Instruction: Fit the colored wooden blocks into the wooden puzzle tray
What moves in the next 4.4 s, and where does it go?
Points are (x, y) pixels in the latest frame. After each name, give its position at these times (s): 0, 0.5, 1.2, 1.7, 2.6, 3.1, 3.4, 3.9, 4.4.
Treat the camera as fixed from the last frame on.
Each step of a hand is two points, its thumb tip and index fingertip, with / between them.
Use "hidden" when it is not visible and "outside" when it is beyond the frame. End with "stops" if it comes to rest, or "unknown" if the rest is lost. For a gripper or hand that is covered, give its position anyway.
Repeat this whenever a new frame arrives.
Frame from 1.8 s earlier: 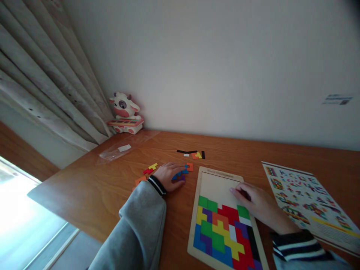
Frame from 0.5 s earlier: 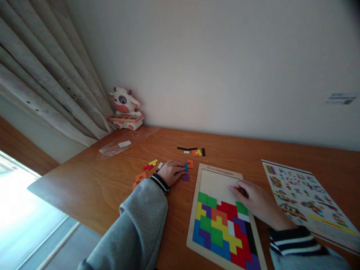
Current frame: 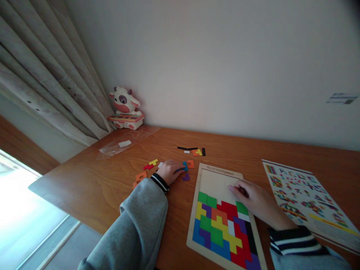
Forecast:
blue L-shaped block: hidden hidden hidden hidden (208, 186) (232, 179) (231, 173) (222, 192) (220, 198)
left hand: (185, 170)/(185, 168) (181, 172)/(178, 170) (181, 170)/(182, 171) (182, 170)/(183, 170) (207, 180)/(212, 177) (211, 187)/(217, 185) (207, 187)/(214, 187) (209, 189)/(215, 190) (208, 189)/(214, 192)
right hand: (231, 188)/(239, 196) (231, 188)/(238, 196) (231, 188)/(238, 196) (231, 188)/(238, 196) (225, 185)/(224, 188) (229, 180)/(227, 182) (230, 179)/(227, 179) (225, 188)/(221, 189) (220, 197)/(224, 196)

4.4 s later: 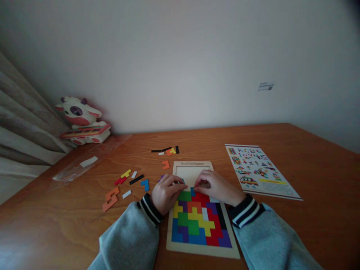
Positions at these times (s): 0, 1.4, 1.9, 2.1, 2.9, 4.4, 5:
blue notched block: hidden (185, 183) (182, 186) (182, 189) stops
orange U-shaped block: (166, 164) (166, 164) (166, 164) (166, 164) (166, 164) (166, 165) (178, 168)
left hand: (181, 187)/(187, 187) (180, 183)/(181, 181) (177, 187)/(182, 184) (175, 191)/(183, 188) (159, 188)/(156, 174) (168, 168)/(167, 161) (174, 173)/(181, 168)
right hand: (194, 190)/(197, 188) (193, 182)/(192, 181) (194, 180)/(192, 180) (194, 181)/(192, 181) (195, 181)/(193, 182) (197, 177)/(195, 179) (196, 176)/(194, 174)

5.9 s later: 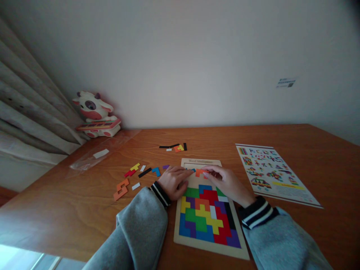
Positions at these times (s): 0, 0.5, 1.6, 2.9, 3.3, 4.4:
orange U-shaped block: (200, 173) (206, 165) (207, 166) (207, 166) (206, 167) (199, 169)
right hand: (206, 174)/(201, 171) (211, 167)/(208, 164) (211, 167)/(208, 165) (211, 168)/(207, 163) (210, 169)/(206, 164) (205, 179)/(197, 174)

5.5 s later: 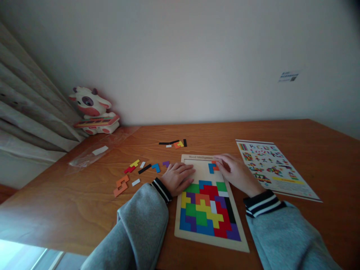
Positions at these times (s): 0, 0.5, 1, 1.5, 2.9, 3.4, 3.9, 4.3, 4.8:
black bar block: (185, 143) (185, 143) (185, 143) (185, 143) hidden (177, 154) (179, 154) (184, 159) (191, 165)
left hand: (192, 181)/(196, 171) (192, 181)/(195, 172) (182, 160)/(184, 157) (184, 153)/(186, 146) (181, 155)/(184, 149) (179, 157)/(180, 151) (182, 157)/(180, 150) (189, 162)/(186, 158) (188, 170)/(191, 163)
right hand: (218, 163)/(213, 158) (210, 165)/(213, 158) (212, 161)/(213, 160) stops

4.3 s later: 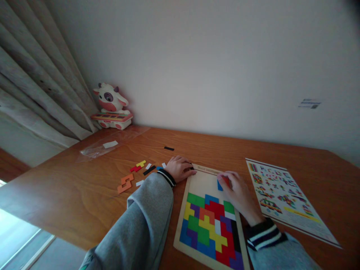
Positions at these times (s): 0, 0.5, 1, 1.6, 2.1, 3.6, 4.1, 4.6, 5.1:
black bar block: (191, 168) (198, 176) (206, 182) (203, 190) (203, 195) (202, 199) (197, 194) stops
left hand: (196, 172)/(193, 168) (194, 180)/(197, 173) (201, 194)/(207, 186) (201, 194)/(208, 187) (201, 196)/(208, 192) (198, 201)/(206, 197) (190, 193)/(197, 189) (130, 186)/(134, 172) (132, 186)/(134, 175)
right hand: (220, 177)/(219, 177) (220, 177)/(220, 177) (220, 177)/(219, 176) (220, 177)/(219, 177) (220, 177)/(219, 177) (212, 185)/(215, 177) (213, 186)/(220, 176) (220, 178)/(223, 174) (221, 177)/(222, 174)

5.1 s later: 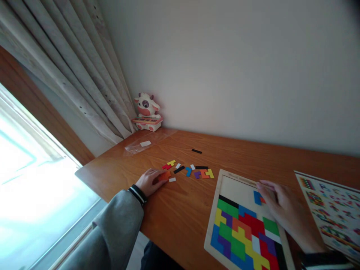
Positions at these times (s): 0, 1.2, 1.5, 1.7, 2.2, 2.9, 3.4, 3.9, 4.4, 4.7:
yellow T-shaped block: (210, 173) (210, 173) (210, 173) (210, 173) (210, 173) (218, 175) (224, 176) (225, 173) (256, 190) (278, 188)
orange notched block: (165, 175) (234, 183) (241, 186) (257, 181) (256, 180) (233, 192) stops
orange L-shaped block: (161, 179) (197, 179) stops
left hand: (166, 181)/(167, 171) (232, 179)/(229, 175) (232, 183)/(233, 179) (219, 178)/(229, 173) (217, 178)/(218, 173) (218, 179)/(221, 175) (218, 180)/(221, 173) (219, 177)/(222, 172) (245, 196)/(235, 184) (241, 202)/(243, 190)
right hand: (260, 187)/(261, 184) (250, 191)/(248, 183) (250, 189)/(247, 188) (266, 186)/(261, 183) (262, 187)/(258, 182) (242, 194)/(238, 192) (242, 202)/(234, 193) (252, 192)/(246, 187) (244, 198)/(239, 195) (269, 193)/(262, 190)

